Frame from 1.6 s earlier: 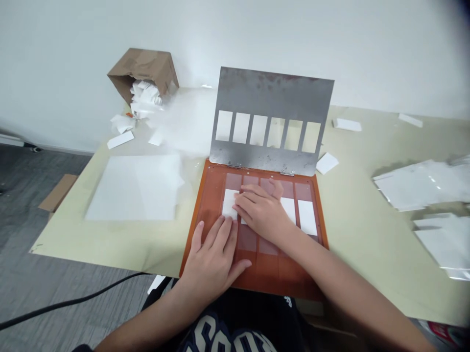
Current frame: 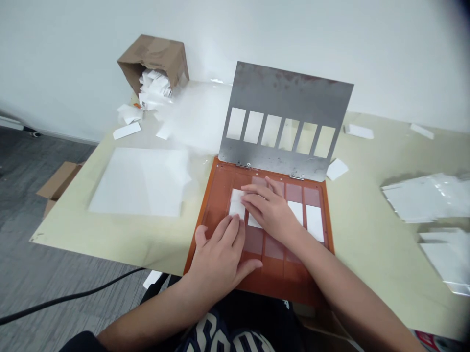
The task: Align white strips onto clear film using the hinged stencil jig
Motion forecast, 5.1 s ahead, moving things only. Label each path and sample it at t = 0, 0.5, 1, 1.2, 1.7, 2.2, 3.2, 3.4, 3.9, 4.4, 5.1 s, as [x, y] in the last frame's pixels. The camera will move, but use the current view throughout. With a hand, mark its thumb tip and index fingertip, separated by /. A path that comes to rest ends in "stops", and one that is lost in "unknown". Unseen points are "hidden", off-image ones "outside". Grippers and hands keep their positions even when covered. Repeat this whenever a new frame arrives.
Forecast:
white strip with clear film: [237, 204] [237, 205] [236, 205] [237, 205] [237, 204] [238, 204] [238, 205] [257, 203] [437, 252] [448, 249] hidden
left hand: [260, 258]/[243, 222] [260, 257]/[243, 223] [262, 256]/[243, 224] [262, 257]/[243, 224] [262, 257]/[243, 224] [260, 258]/[243, 224] [252, 259]/[243, 226] [258, 265]/[253, 233] [269, 268]/[271, 239] [273, 270]/[274, 241] [285, 277]/[274, 246]
right hand: [247, 200]/[239, 198] [249, 205]/[240, 209] [249, 207]/[240, 208] [249, 207]/[239, 209] [252, 210]/[241, 214] [264, 213]/[240, 208] [245, 202]/[245, 197] [268, 198]/[262, 188] [445, 248]/[443, 247] [420, 253]/outside [414, 244]/outside

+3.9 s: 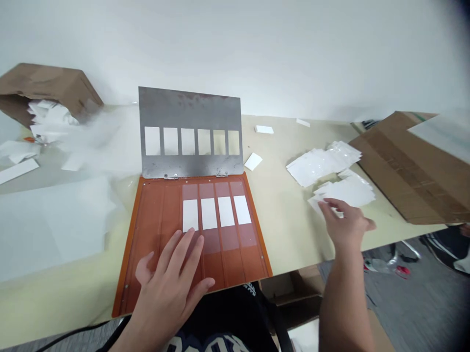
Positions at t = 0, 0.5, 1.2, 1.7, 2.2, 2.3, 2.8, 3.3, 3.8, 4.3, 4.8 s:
left hand: [202, 269]/[201, 241] [205, 269]/[204, 242] [211, 271]/[204, 246] [198, 273]/[194, 258] [196, 280]/[192, 263] [196, 280]/[193, 262] [199, 280]/[192, 261] [199, 280]/[192, 261] [199, 281]/[193, 261] [199, 278]/[194, 255] [199, 261]/[191, 238]
right hand: [321, 200]/[323, 200] [316, 208]/[350, 200] [313, 204]/[341, 190] [224, 214]/[218, 205] [191, 226]/[192, 221] [190, 230]/[191, 220] [191, 231]/[191, 221] [190, 229]/[192, 223] [191, 229]/[193, 223] [194, 225]/[191, 223] [199, 235]/[190, 222]

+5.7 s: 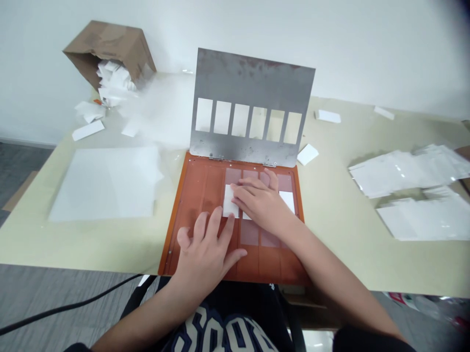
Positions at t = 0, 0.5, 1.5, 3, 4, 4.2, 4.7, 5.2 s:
left hand: [242, 244]/[230, 217] [250, 251]/[239, 220] [250, 249]/[239, 219] [250, 248]/[239, 219] [252, 248]/[238, 221] [252, 246]/[238, 220] [252, 248]/[239, 222] [250, 249]/[238, 221]
right hand: [236, 196]/[233, 193] [235, 194]/[232, 192] [236, 192]/[232, 179] [239, 197]/[232, 200] [243, 202]/[230, 204] [242, 202]/[230, 204] [239, 207]/[228, 210] [248, 202]/[229, 204]

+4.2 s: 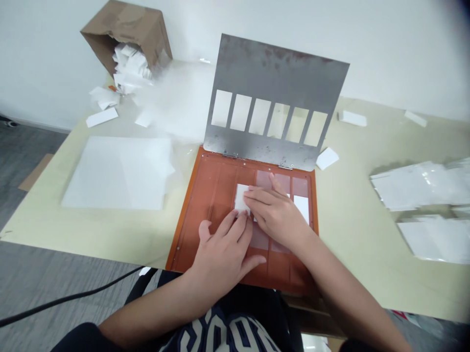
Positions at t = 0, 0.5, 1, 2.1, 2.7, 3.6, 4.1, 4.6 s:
white strip with clear film: [243, 199] [243, 199] [242, 199] [374, 188] hidden hidden hidden hidden
left hand: [264, 251]/[250, 222] [263, 252]/[250, 224] [260, 253]/[249, 222] [281, 274]/[274, 240] [282, 274]/[271, 248] [276, 272]/[267, 243] [277, 256]/[267, 225] [274, 251]/[267, 220]
right hand: [256, 203]/[242, 204] [252, 209]/[240, 210] [262, 203]/[240, 203] [379, 181]/[378, 175] [314, 198]/[307, 194] [269, 209]/[266, 211] [277, 221]/[267, 210] [274, 213]/[267, 209]

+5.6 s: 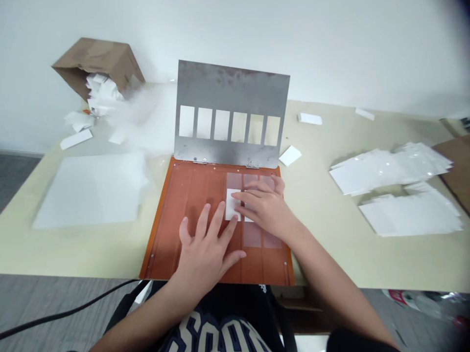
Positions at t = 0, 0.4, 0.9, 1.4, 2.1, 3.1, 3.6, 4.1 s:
left hand: [245, 249]/[237, 218] [255, 259]/[239, 221] [256, 258]/[239, 220] [256, 256]/[239, 219] [254, 257]/[239, 218] [259, 261]/[239, 218] stops
right hand: [238, 204]/[234, 199] [239, 204]/[234, 200] [241, 203]/[233, 201] [246, 198]/[234, 197] [238, 202]/[235, 200] [242, 191]/[234, 181] [241, 202]/[234, 206] [241, 205]/[232, 208]

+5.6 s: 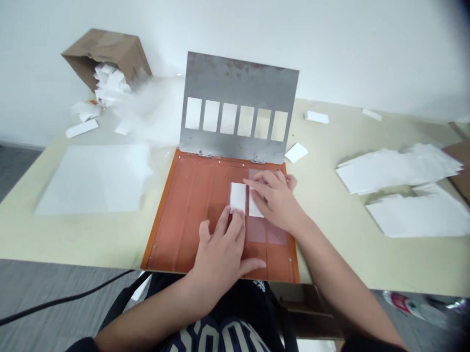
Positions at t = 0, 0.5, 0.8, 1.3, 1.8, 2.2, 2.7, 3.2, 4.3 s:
white strip with clear film: [238, 198] [238, 198] [241, 197] [245, 210] [250, 210] [341, 181] [357, 171] hidden hidden
left hand: [263, 257]/[243, 216] [260, 257]/[243, 216] [255, 250]/[241, 216] [239, 221]/[239, 229] [243, 221]/[244, 224] [254, 235]/[253, 214] [255, 242]/[256, 225] [255, 243]/[257, 236] [260, 244]/[257, 234]
right hand: [257, 190]/[243, 186] [244, 191]/[244, 187] [244, 194]/[247, 185] [246, 207]/[249, 192] [252, 212]/[253, 201] [338, 176]/[345, 179] [353, 168]/[358, 162] [262, 194]/[264, 189] [256, 216]/[260, 198]

